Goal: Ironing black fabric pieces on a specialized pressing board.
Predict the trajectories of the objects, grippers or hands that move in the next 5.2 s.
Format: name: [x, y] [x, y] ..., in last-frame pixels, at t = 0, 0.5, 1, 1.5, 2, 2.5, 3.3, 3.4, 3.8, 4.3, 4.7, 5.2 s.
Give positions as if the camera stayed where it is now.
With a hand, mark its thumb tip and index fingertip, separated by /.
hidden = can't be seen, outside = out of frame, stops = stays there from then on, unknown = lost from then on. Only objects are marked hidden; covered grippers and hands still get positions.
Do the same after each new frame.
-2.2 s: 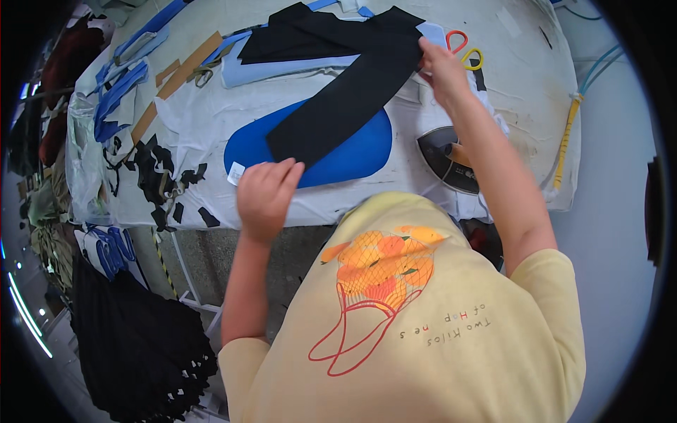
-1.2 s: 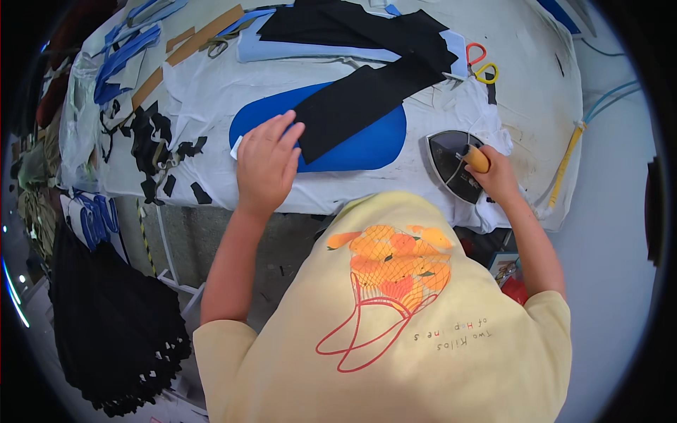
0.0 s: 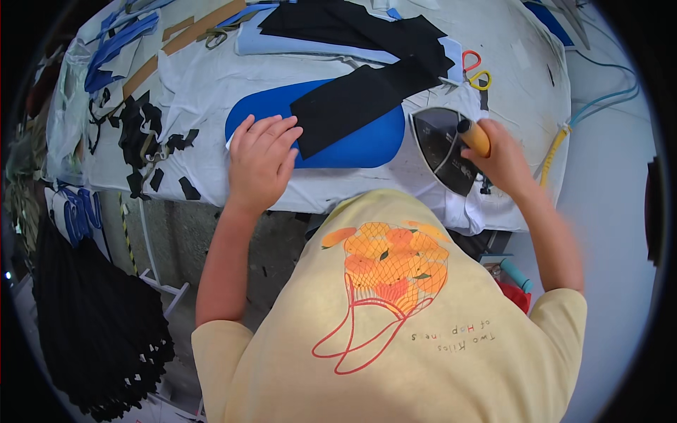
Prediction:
long black fabric piece: [362, 97] [375, 94] [338, 131] [360, 126] [358, 66] [348, 100] [348, 100] [355, 99] [312, 81] [347, 35] [351, 38] hidden
steam iron with wooden handle: [451, 148] [503, 182] [503, 182] [503, 182] [503, 182] [503, 182] [466, 158] [470, 163] stops
stack of black fabric pieces: [344, 26] [344, 26] [344, 26] [344, 26] [344, 26] [344, 26] [344, 26] [344, 26] [344, 26] [344, 26] [360, 33] [372, 4]
left hand: [292, 150]/[300, 132] [312, 159]/[320, 145] [232, 93]/[245, 81] [314, 97]/[296, 74] [357, 161]/[371, 150] [337, 184]/[342, 174] [332, 162]/[350, 146] [340, 163]/[359, 147] [225, 38]/[245, 20] [315, 124]/[321, 101] [321, 184]/[328, 168] [304, 163]/[310, 149]
right hand: [466, 155]/[473, 132] [437, 162]/[452, 129] [404, 123]/[397, 112] [429, 111]/[427, 105] [422, 53]/[403, 26] [459, 145]/[464, 134] [466, 164]/[482, 134] [454, 165]/[475, 124] [405, 87]/[404, 74] [380, 46]/[390, 27] [385, 48]/[394, 33] outside

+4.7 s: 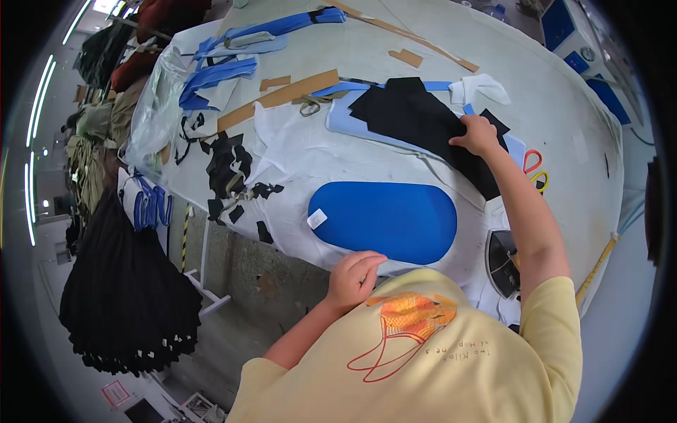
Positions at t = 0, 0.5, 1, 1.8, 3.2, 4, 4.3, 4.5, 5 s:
stack of black fabric pieces: [432, 129] [444, 110] [444, 117] [529, 124] [438, 318] [448, 317] [450, 314] [447, 316] [466, 342]
left hand: [374, 267]/[382, 257] [365, 245]/[372, 233] [345, 242]/[357, 236] [399, 237]/[405, 238] [413, 247]/[412, 235] [428, 236]/[430, 225] [423, 229]/[426, 218] [418, 230]/[422, 218] [374, 294]/[389, 283]
right hand: [453, 142]/[463, 126] [479, 95]/[477, 91] [459, 112]/[447, 75] [539, 120]/[537, 101] [461, 342]/[473, 332] [470, 347]/[474, 333] [474, 344]/[479, 332] [471, 344]/[479, 334] [449, 338]/[459, 318]

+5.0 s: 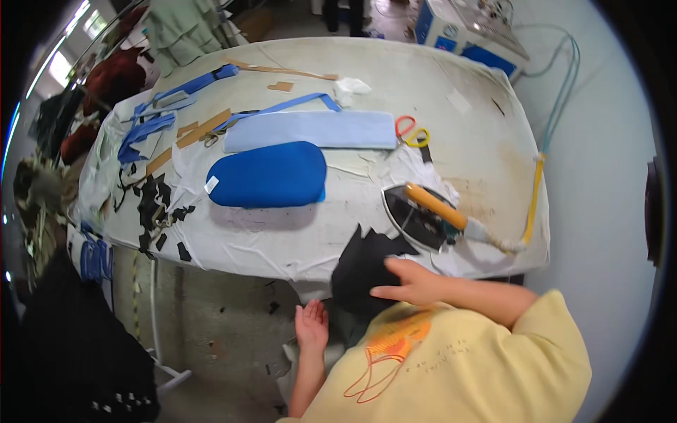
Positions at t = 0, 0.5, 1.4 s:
steam iron with wooden handle: [421, 216] [421, 216] [460, 203]
stack of black fabric pieces: [368, 271] [334, 310] [270, 329]
left hand: [300, 305]/[316, 295] [305, 303]/[327, 293] [247, 338]/[251, 324]
right hand: [371, 299]/[377, 278] [361, 267]/[362, 260] [463, 186]/[467, 178]

